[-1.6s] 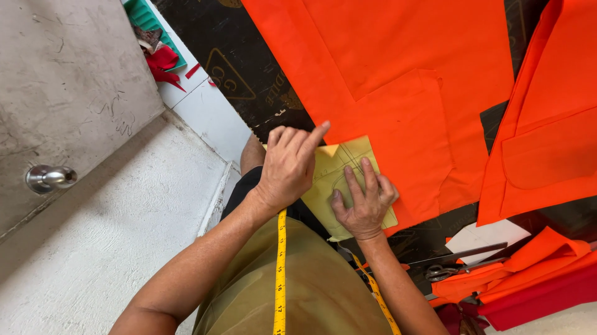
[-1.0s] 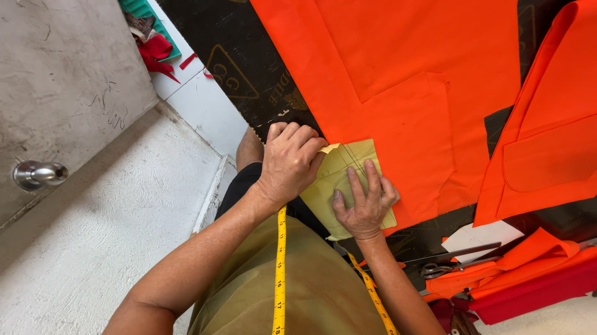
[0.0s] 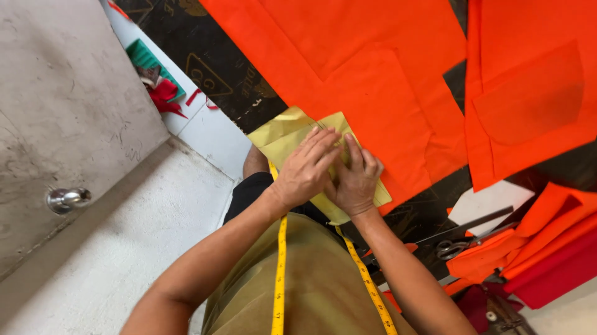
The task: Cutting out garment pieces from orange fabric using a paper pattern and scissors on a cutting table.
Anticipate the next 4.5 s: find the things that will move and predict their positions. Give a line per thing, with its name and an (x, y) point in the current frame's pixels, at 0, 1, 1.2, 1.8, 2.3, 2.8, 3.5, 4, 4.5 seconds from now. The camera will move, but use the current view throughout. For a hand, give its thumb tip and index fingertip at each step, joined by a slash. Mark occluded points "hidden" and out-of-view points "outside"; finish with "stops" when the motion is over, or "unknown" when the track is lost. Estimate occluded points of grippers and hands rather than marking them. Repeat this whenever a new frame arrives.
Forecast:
yellow paper pattern: (315, 163) (331, 163) (332, 163) (329, 162) (324, 162) stops
orange tailor's chalk: (409, 248) (409, 248) (409, 248) (409, 248) (419, 251) (382, 106) (345, 111) (347, 102) (328, 118)
left hand: (329, 156)/(343, 149) (365, 176)/(354, 136) (365, 177)/(354, 136) (363, 176)/(356, 135) (365, 179)/(346, 127) (363, 188)/(351, 138) (368, 186)/(355, 133) stops
right hand: (324, 168)/(331, 149) (360, 212)/(348, 219) (361, 212)/(350, 221) (370, 223)/(369, 224) (413, 246)/(414, 249) (380, 115)/(383, 102) (348, 116)/(344, 111) (357, 105)/(355, 104) (334, 121)/(331, 118)

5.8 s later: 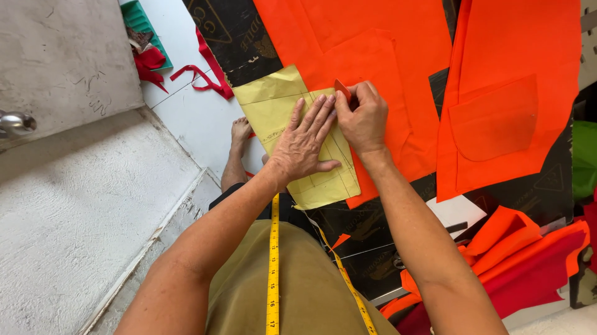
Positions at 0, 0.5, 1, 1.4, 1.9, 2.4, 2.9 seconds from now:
orange tailor's chalk: (341, 90) (368, 151) (373, 196) (367, 191) (380, 221) (349, 203) (319, 216)
left hand: (340, 168)/(337, 109) (346, 170)/(339, 109) (348, 180)/(338, 107) (348, 179)/(337, 106) (352, 180)/(339, 107) (346, 177)/(384, 175) (338, 177)/(365, 201)
right hand: (338, 92)/(345, 94) (370, 154)/(370, 147) (372, 197)/(371, 196) (367, 195)/(369, 194) (380, 224)/(380, 239) (349, 207)/(344, 208) (322, 219)/(315, 225)

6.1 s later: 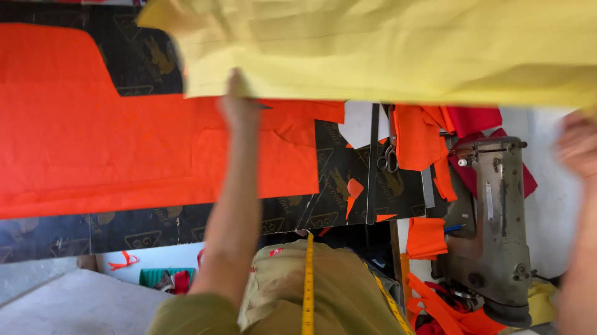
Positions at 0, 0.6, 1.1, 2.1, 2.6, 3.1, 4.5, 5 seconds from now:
yellow paper pattern: (373, 51) (180, 191) (218, 174) (254, 178) (300, 164) (298, 176) outside (551, 302)
left hand: (233, 73)/(236, 71) outside (142, 223)/(165, 202) (173, 201)/(169, 207) (325, 184)/(323, 175) (280, 164)/(277, 167) (388, 225)/(385, 231) (357, 210)/(357, 207)

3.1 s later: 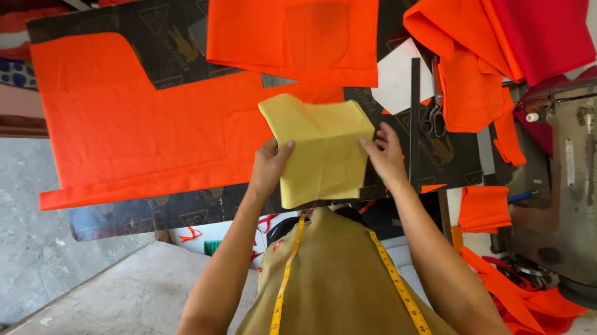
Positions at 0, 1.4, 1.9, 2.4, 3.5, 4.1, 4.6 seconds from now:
yellow paper pattern: (319, 149) outside outside hidden hidden hidden hidden
orange tailor's chalk: (397, 155) (397, 155) (397, 155) (397, 155) (395, 173) (397, 132) (351, 125)
dark metal ruler: (415, 126) (415, 126) (415, 126) (415, 126) (319, 155) (315, 156) (294, 152)
left hand: (297, 138)/(295, 141) (419, 195)/(416, 201) (388, 180)/(389, 176) (303, 169)/(299, 156) (314, 154)/(316, 162) (322, 161)/(285, 157) (310, 153)/(273, 155)
right hand: (358, 140)/(378, 126) outside (574, 220)/(586, 215) unknown

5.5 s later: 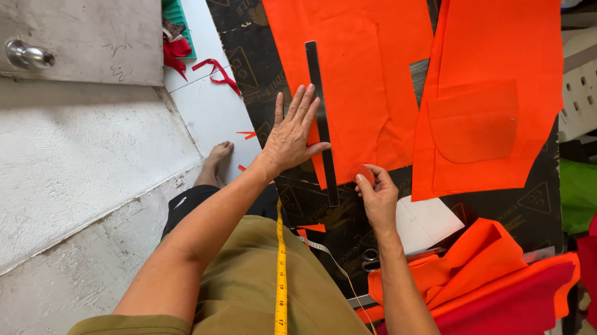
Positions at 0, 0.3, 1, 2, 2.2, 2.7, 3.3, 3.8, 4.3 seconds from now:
orange tailor's chalk: (366, 175) (367, 161) (329, 61) (327, 53) (328, 61) (340, 142) (338, 145) (348, 233) (322, 229)
dark metal ruler: (323, 124) (322, 125) (325, 128) (324, 120) (325, 121) (327, 125) (323, 123) (320, 122) (324, 164)
left hand: (333, 147)/(320, 99) (333, 147)/(319, 101) (333, 146)/(321, 97) (333, 156)/(321, 97) (333, 156)/(321, 97) (330, 155)/(322, 95) (332, 154)/(321, 96) (330, 158)/(320, 99) (321, 184)/(339, 149)
right hand: (359, 174)/(364, 168) (360, 161)/(368, 149) (334, 52)/(331, 54) (323, 46)/(336, 57) (325, 62)/(334, 72) (332, 136)/(336, 136) (333, 139)/(340, 147) (348, 232)/(346, 221) (314, 218)/(327, 222)

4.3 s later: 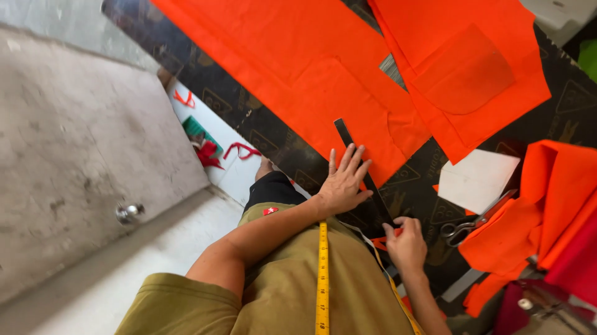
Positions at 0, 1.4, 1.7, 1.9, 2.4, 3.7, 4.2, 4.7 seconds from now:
orange tailor's chalk: (396, 232) (255, 176) (274, 159) (298, 126) (316, 101) (340, 240) (379, 195) (319, 239)
dark metal ruler: (367, 177) (282, 109) (284, 110) (286, 110) (286, 109) (356, 195) stops
left hand: (372, 195)/(369, 161) (279, 118)/(312, 93) (281, 119)/(313, 92) (282, 119)/(315, 93) (280, 118)/(315, 94) (354, 202)/(384, 177) stops
right hand: (384, 226)/(397, 224) (249, 172)/(259, 169) (274, 156)/(276, 156) (297, 122)/(296, 126) (312, 101)/(307, 110) (340, 239)/(340, 239) (377, 193)/(374, 198) (312, 239)/(311, 239)

